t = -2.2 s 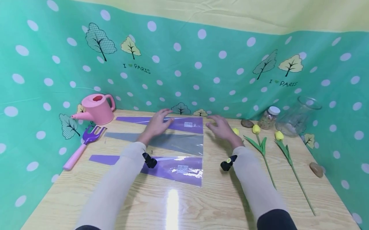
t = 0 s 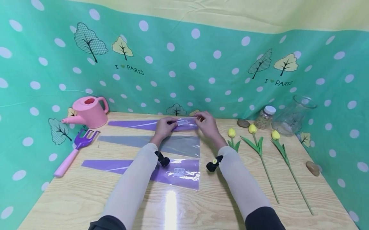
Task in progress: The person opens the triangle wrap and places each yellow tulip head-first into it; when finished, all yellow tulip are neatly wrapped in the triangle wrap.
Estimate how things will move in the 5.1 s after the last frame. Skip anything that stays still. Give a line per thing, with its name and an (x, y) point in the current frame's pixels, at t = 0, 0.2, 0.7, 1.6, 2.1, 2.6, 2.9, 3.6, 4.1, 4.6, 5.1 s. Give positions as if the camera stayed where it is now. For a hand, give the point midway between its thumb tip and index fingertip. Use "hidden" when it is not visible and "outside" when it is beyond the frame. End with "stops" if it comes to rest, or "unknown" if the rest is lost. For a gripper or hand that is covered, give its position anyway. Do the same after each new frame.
yellow tulip: (236, 152) (236, 152) (236, 152) (235, 166) (235, 160) (230, 134) (229, 122) (237, 116) (235, 120) (220, 123) (211, 126)
right hand: (193, 118) (200, 121) (230, 148) (239, 169) (237, 162) (231, 136) (229, 124) (234, 115) (229, 119) (215, 123) (207, 126)

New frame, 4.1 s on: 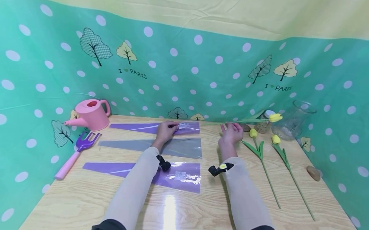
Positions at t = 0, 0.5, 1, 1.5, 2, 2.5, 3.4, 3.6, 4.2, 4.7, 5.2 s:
yellow tulip: (238, 123) (223, 125) (214, 128) (209, 130) (209, 134) (212, 135) (212, 135) (212, 134) (212, 132) (201, 130) (193, 129)
right hand: (230, 123) (216, 127) (208, 129) (206, 130) (210, 130) (230, 130) (232, 132) (233, 132) (232, 130) (221, 127) (214, 126)

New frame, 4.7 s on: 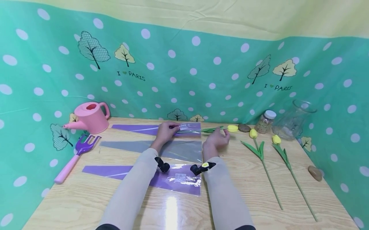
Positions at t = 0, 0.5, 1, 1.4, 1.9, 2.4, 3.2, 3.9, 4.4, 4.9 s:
yellow tulip: (200, 131) (193, 130) (189, 131) (188, 131) (188, 134) (188, 134) (186, 132) (177, 132) (172, 131) (169, 131)
right hand: (221, 128) (213, 127) (208, 127) (207, 128) (218, 115) (219, 126) (215, 128) (205, 129) (201, 129) (197, 129)

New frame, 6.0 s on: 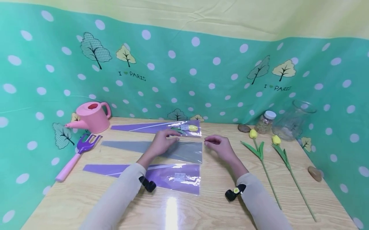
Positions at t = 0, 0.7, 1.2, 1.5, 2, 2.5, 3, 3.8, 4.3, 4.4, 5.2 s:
yellow tulip: (262, 161) (262, 161) (262, 161) (262, 161) (262, 161) (262, 161) (262, 161) (262, 161) (262, 161) (262, 162) (257, 148)
left hand: (177, 137) (174, 148) (174, 148) (174, 148) (174, 148) (174, 148) (172, 147) stops
right hand: (204, 142) (196, 153) (196, 153) (197, 150) (197, 147) (196, 146) (203, 142) (260, 156) (265, 166) (266, 166) (256, 155)

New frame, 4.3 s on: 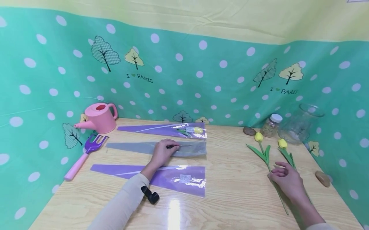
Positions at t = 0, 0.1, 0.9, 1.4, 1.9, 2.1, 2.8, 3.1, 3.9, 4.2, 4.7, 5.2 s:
yellow tulip: (268, 165) (269, 165) (264, 151) (257, 143) (249, 136) (244, 138) (219, 147) (219, 149) (220, 155) stops
right hand: (272, 169) (272, 169) (262, 158) (253, 148) (242, 138) (237, 140) (212, 148) (211, 150) (233, 144) (239, 152) (239, 154) (240, 150)

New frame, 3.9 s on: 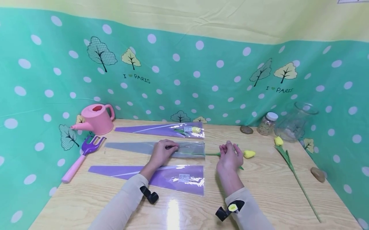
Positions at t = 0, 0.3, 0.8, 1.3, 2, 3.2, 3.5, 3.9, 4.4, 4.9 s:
yellow tulip: (218, 154) (217, 154) (217, 154) (219, 152) (213, 147) (194, 145) stops
right hand: (231, 143) (237, 150) (236, 152) (237, 148) (234, 147) (213, 145) (212, 146) (210, 148) (216, 146) (231, 138)

